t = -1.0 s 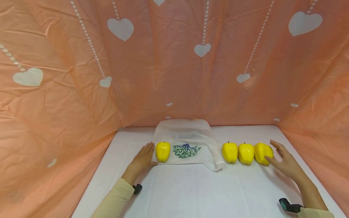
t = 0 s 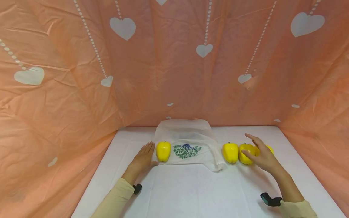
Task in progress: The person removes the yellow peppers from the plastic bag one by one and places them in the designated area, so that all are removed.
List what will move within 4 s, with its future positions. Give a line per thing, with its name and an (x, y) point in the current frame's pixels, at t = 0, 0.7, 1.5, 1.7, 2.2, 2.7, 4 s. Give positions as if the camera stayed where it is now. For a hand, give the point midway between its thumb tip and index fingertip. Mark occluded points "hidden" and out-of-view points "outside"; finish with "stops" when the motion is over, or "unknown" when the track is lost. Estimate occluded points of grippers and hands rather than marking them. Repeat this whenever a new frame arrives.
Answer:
right hand: (241, 143) (221, 143) (196, 144) (192, 146) (181, 148) (173, 150) (164, 151)

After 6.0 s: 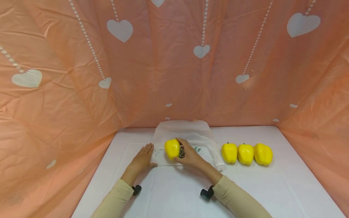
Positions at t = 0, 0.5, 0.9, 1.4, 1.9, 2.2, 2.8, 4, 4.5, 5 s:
yellow bell pepper: (172, 149) (178, 148) (184, 147) (193, 145) (201, 143) (206, 142) (217, 140) (243, 137) (254, 137) (265, 137)
right hand: (173, 149) (179, 148) (185, 147) (194, 146) (203, 144) (208, 143) (219, 141) (245, 138) (256, 138) (268, 137)

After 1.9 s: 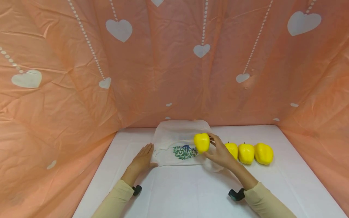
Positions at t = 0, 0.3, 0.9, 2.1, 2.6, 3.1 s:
yellow bell pepper: (202, 143) (207, 142) (218, 140) (243, 136) (254, 136) (266, 137)
right hand: (204, 143) (209, 143) (220, 141) (245, 137) (257, 137) (268, 137)

